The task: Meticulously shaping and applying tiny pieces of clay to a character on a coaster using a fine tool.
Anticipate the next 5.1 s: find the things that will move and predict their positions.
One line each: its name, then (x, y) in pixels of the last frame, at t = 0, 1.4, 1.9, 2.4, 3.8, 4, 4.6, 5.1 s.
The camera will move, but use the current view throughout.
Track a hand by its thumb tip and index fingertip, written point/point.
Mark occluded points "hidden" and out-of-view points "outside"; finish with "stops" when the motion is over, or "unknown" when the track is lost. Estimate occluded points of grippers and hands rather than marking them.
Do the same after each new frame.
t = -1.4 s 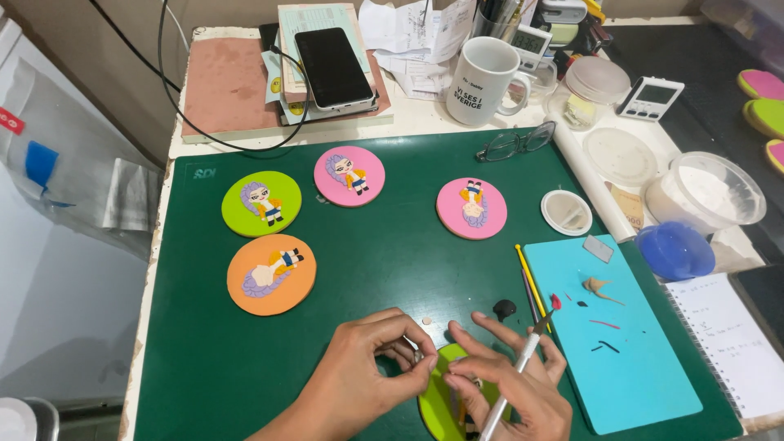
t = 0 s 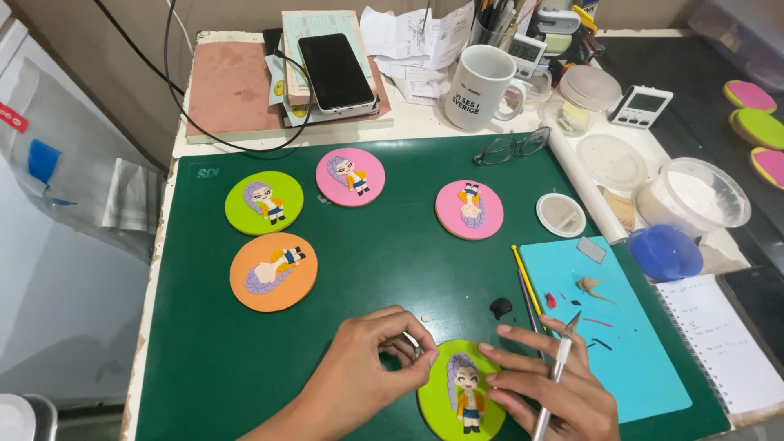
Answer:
silver craft knife: (555, 377) (539, 368) (553, 359) (549, 383) (527, 370) (533, 367) stops
right hand: (490, 387)/(489, 389) (482, 393)/(470, 383) (504, 368)/(487, 381) (490, 434)/(492, 413) (491, 383)/(472, 389) (500, 376)/(475, 384) (493, 383)/(476, 388) (499, 382)/(477, 393)

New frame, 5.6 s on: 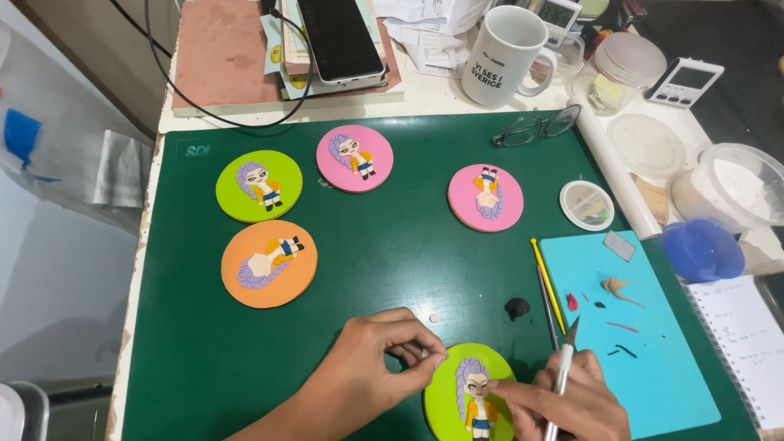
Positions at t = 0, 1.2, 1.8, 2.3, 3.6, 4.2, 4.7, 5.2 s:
silver craft knife: (561, 379) (545, 384) (553, 383) (558, 383) (546, 381) (532, 381) stops
small white clay piece: (431, 354) (462, 381) (463, 388) (458, 378) (441, 348) (440, 349) (441, 350) (443, 355)
left hand: (438, 360)/(444, 359) (464, 390)/(465, 377) (465, 394)/(476, 378) (459, 385)/(470, 372) (440, 356)/(448, 344) (440, 356)/(449, 344) (440, 357)/(449, 347) (443, 360)/(452, 353)
right hand: (515, 381)/(485, 390) (479, 374)/(465, 385) (502, 370)/(486, 382) (498, 370)/(484, 374) (489, 387)/(487, 397) (477, 392)/(468, 393) (480, 388)/(476, 409) (484, 391)/(475, 412)

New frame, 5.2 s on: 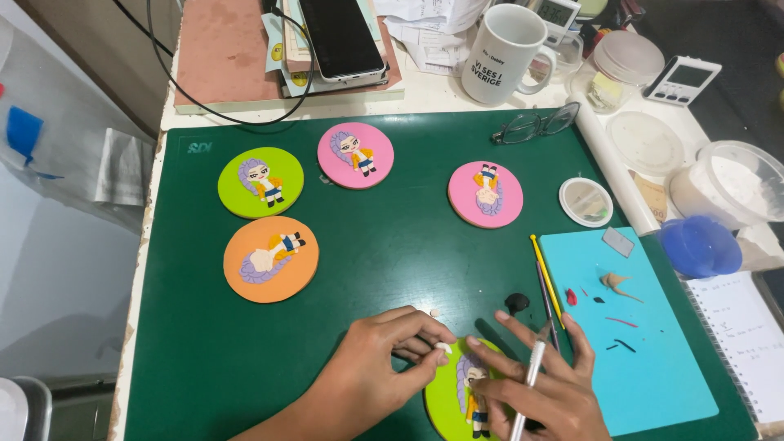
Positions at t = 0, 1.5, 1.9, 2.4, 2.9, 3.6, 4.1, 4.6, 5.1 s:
silver craft knife: (530, 377) (541, 379) (536, 379) (538, 376) (579, 378) (557, 310) (548, 306) (554, 318) (538, 362)
small white clay piece: (443, 348) (444, 349) (445, 348) (430, 325) (409, 309) (410, 301) stops
tiny black clay piece: hidden hidden hidden hidden hidden hidden hidden (501, 298) (478, 378)
left hand: (443, 353)/(452, 346) (442, 355)/(453, 347) (444, 353)/(453, 346) (436, 336)/(432, 326) (404, 316)/(412, 306) outside/(482, 345) outside/(479, 344) outside/(476, 337) (469, 375)/(474, 366)
right hand: (484, 383)/(475, 404) (499, 383)/(482, 403) (482, 383)/(475, 399) (497, 387)/(487, 402) (534, 376)/(518, 380) (541, 323)/(518, 310) (556, 323)/(520, 309) (521, 325)/(514, 309) (484, 388)/(480, 370)

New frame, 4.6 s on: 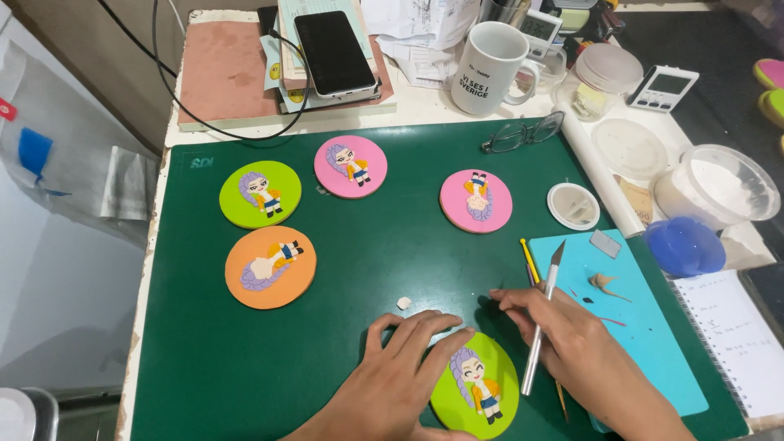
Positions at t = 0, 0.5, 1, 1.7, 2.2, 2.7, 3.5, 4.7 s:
silver craft knife: (543, 316) (524, 356) (539, 363) (602, 344) (542, 360) (542, 363) (537, 364) (532, 360)
tiny black clay piece: (492, 298) (469, 372) (454, 359) (436, 341) (464, 371) stops
left hand: (477, 439)/(468, 335) (460, 370)/(465, 362) (462, 373)/(463, 366) (429, 343)/(429, 340) (465, 378)/(462, 378) (465, 377)/(465, 372) (464, 377)/(459, 375) (455, 377)/(456, 375)
right hand: (512, 323)/(505, 309) (473, 381)/(470, 365) (473, 380)/(462, 361) (539, 330)/(530, 328) (469, 388)/(467, 379) (476, 382)/(461, 377) (471, 381)/(465, 375) (483, 363)/(473, 375)

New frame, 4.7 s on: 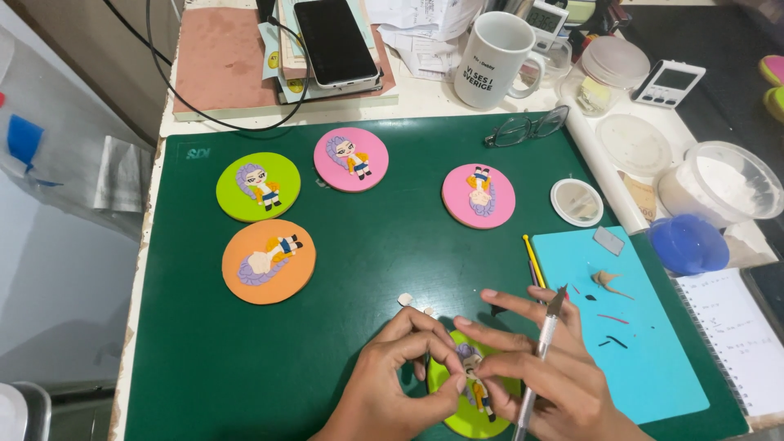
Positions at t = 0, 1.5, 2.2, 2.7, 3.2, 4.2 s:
silver craft knife: (539, 361) (552, 361) (545, 362) (555, 359) stops
tiny black clay piece: (469, 374) (474, 374) (476, 374) (477, 364) (478, 362) (473, 357)
left hand: (459, 378)/(460, 375) (468, 375)/(465, 375) (470, 374)/(465, 377) (463, 363)/(465, 367) (464, 368)/(466, 367) (461, 362)/(459, 364)
right hand: (489, 365)/(479, 376) (481, 371)/(490, 376) (480, 372)/(483, 377) (484, 370)/(492, 370) (490, 364)/(488, 359) (489, 355)/(487, 347)

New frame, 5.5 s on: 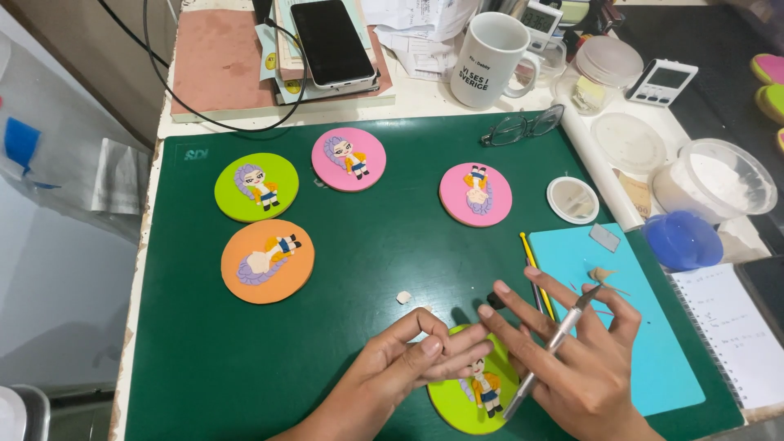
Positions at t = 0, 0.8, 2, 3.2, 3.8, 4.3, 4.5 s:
silver craft knife: (551, 350) (567, 354) (572, 354) (546, 372) (547, 372) (539, 372) (549, 374)
tiny black clay piece: hidden (494, 324) (495, 341) (479, 361) stops
right hand: (507, 336)/(486, 311) (544, 329)/(499, 316) (538, 358)/(498, 352) (515, 382)/(481, 365) (512, 375)/(484, 373) (515, 387)/(480, 373) (513, 377)/(484, 372)

